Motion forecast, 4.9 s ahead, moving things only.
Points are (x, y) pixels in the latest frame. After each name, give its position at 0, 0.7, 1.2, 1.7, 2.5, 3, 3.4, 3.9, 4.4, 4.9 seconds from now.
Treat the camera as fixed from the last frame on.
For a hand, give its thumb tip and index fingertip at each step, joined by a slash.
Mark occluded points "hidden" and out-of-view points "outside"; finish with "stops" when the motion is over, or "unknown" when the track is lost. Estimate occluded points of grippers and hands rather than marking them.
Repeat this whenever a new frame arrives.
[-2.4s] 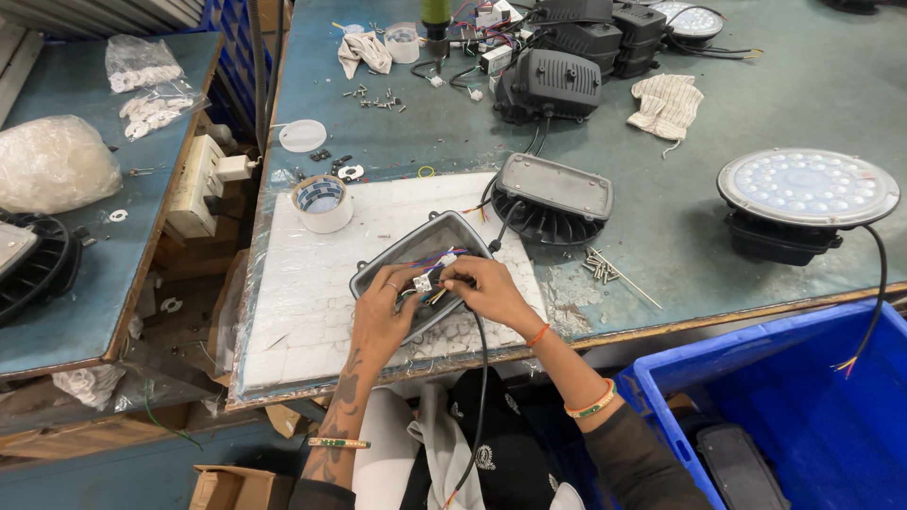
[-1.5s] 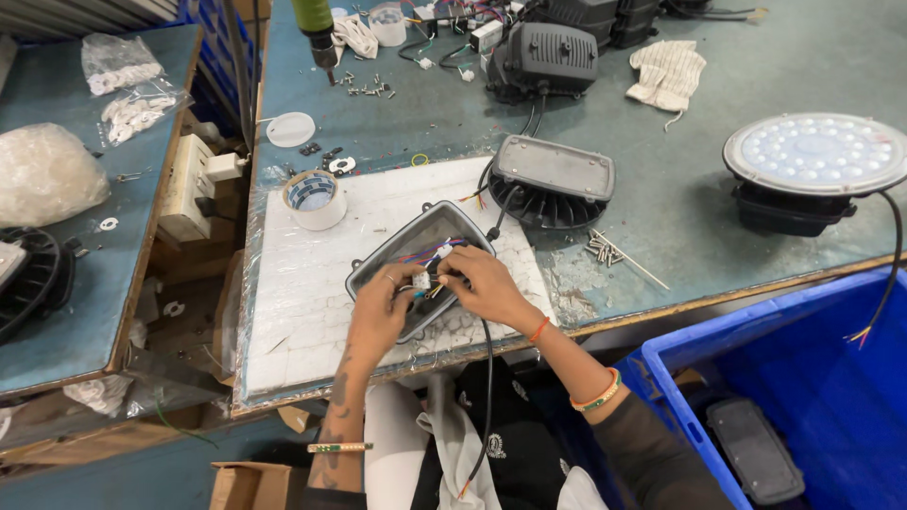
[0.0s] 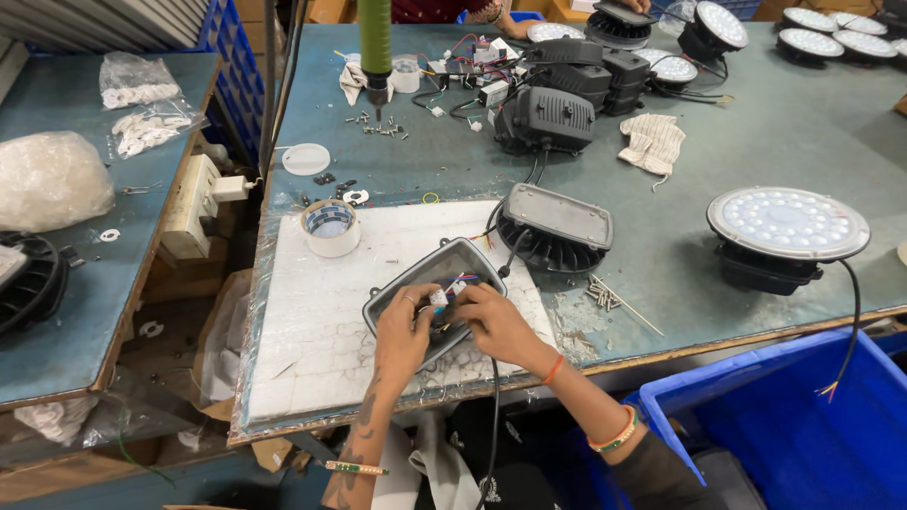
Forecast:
green electric screwdriver: (376, 28) (376, 28) outside (436, 65) (452, 219) (456, 220) (461, 230) (477, 221) (469, 218) (478, 205)
right hand: (475, 324)/(453, 322) (477, 236)/(470, 224) outside (503, 49)/(433, 83) (495, 228)/(451, 221) (498, 234)/(455, 219) (499, 244)/(454, 230) (512, 230)/(465, 216) (500, 232)/(455, 219) (507, 218)/(459, 208)

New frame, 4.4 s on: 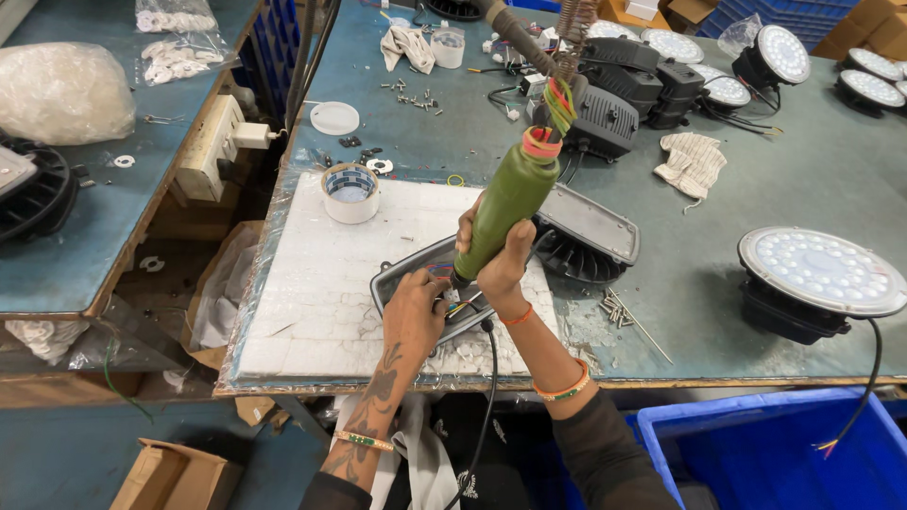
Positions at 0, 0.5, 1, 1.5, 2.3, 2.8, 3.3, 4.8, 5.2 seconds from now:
green electric screwdriver: (507, 205) (514, 194) (517, 197) (515, 199) (532, 55) stops
right hand: (527, 227)/(481, 206) (536, 214)/(486, 195) (539, 215)/(489, 196) (534, 219)/(486, 199) (472, 297)/(468, 292) (465, 296)/(464, 290) (472, 300)/(468, 293) (476, 299)/(475, 291) (478, 299)/(475, 291)

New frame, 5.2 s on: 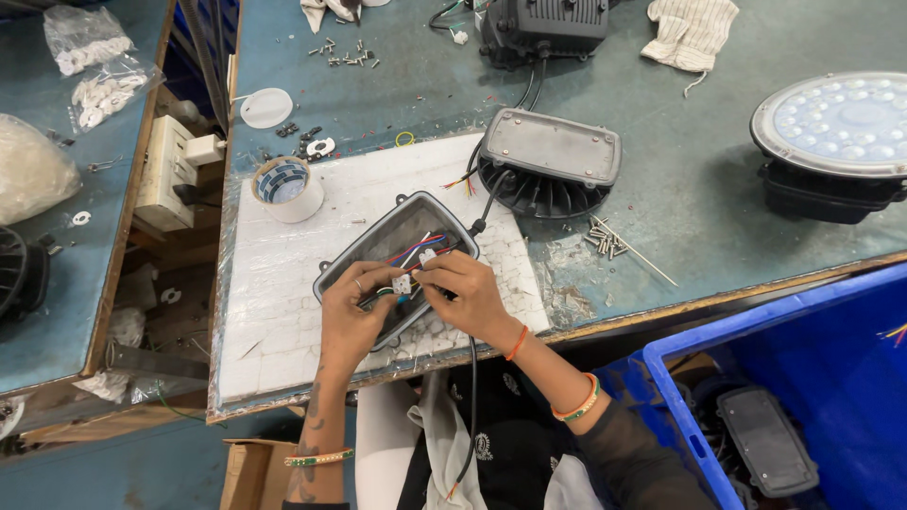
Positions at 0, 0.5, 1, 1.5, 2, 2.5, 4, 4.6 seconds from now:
green electric screwdriver: outside outside outside outside outside outside (371, 179) (375, 187)
right hand: (426, 283)/(417, 276) (417, 281)/(411, 270) (415, 279)/(413, 275) (413, 280)/(407, 275) (381, 42)/outside outside (420, 177)/(370, 184) (418, 193)/(365, 201)

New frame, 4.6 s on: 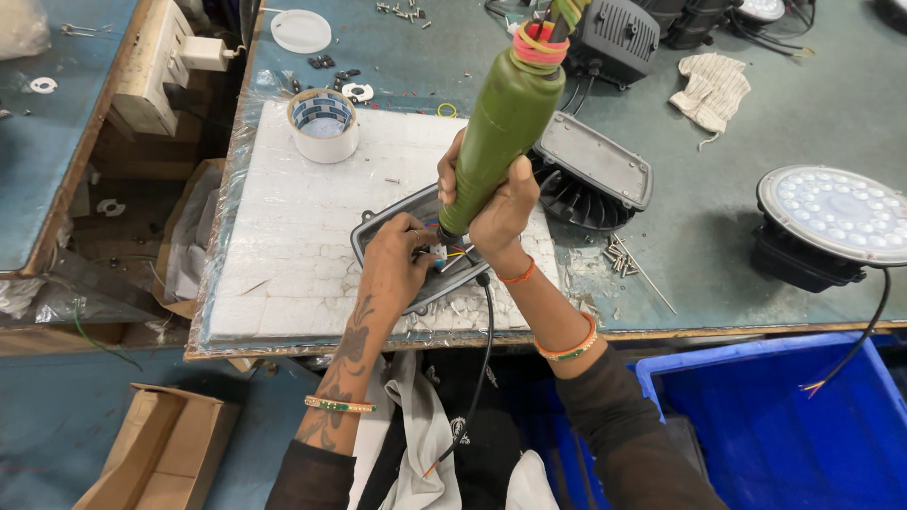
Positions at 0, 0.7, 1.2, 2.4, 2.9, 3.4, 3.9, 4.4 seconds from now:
green electric screwdriver: (496, 139) (494, 157) (565, 35) hidden hidden outside outside (519, 39)
white terminal connector with wires: (438, 252) (436, 253) (439, 248) (453, 244) (453, 244) (448, 243) (465, 260) (454, 253)
left hand: (433, 258)/(437, 238) (433, 258)/(433, 238) (430, 255)/(439, 235) (433, 253)/(449, 229) (434, 254)/(449, 230) (440, 251)/(450, 229) (455, 267)/(462, 250) (451, 261)/(449, 239)
right hand: (531, 157)/(459, 151) (526, 171)/(450, 168) (579, 66)/(515, 68) (474, 246)/(477, 241) (475, 246)/(477, 243) (488, 214)/(487, 198) outside (559, 50)/(479, 51)

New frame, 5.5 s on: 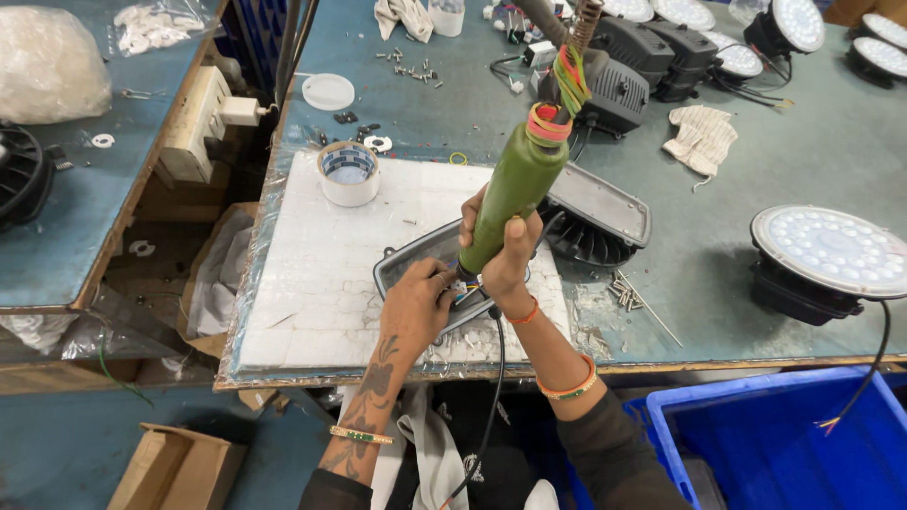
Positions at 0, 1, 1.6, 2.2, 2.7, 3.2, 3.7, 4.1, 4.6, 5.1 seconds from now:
green electric screwdriver: (512, 195) (503, 202) (505, 200) (494, 200) (503, 193) (531, 133) (498, 44) stops
left hand: (453, 292)/(458, 276) (452, 291)/(455, 276) (451, 291)/(454, 274) (452, 292)/(455, 277) (453, 290)/(455, 276) (452, 292)/(457, 273) (446, 291)/(454, 268) (440, 290)/(450, 270) (433, 292)/(444, 272) (443, 289)/(453, 270)
right hand: (523, 222)/(483, 203) (507, 234)/(474, 210) (509, 231)/(474, 209) (496, 237)/(463, 214) (512, 221)/(476, 201) (536, 167)/(504, 145) (480, 278)/(480, 270) (480, 281)/(485, 276) stops

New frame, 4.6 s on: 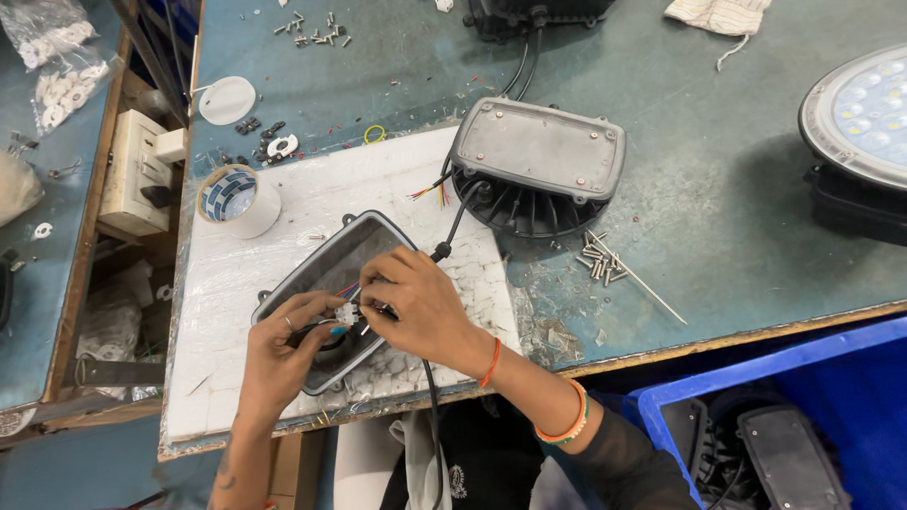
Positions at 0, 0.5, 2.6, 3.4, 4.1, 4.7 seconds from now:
green electric screwdriver: (202, 20) (202, 20) outside (51, 218) (69, 221) (172, 283)
left hand: (333, 330)/(340, 303) (339, 327)/(345, 302) (338, 327)/(335, 304) (343, 331)/(338, 296) (348, 324)/(364, 303) (356, 326)/(363, 303)
right hand: (369, 312)/(373, 309) (367, 310)/(370, 308) outside (125, 163)/(150, 131) (139, 182)/(156, 139) (225, 290)/(228, 210)

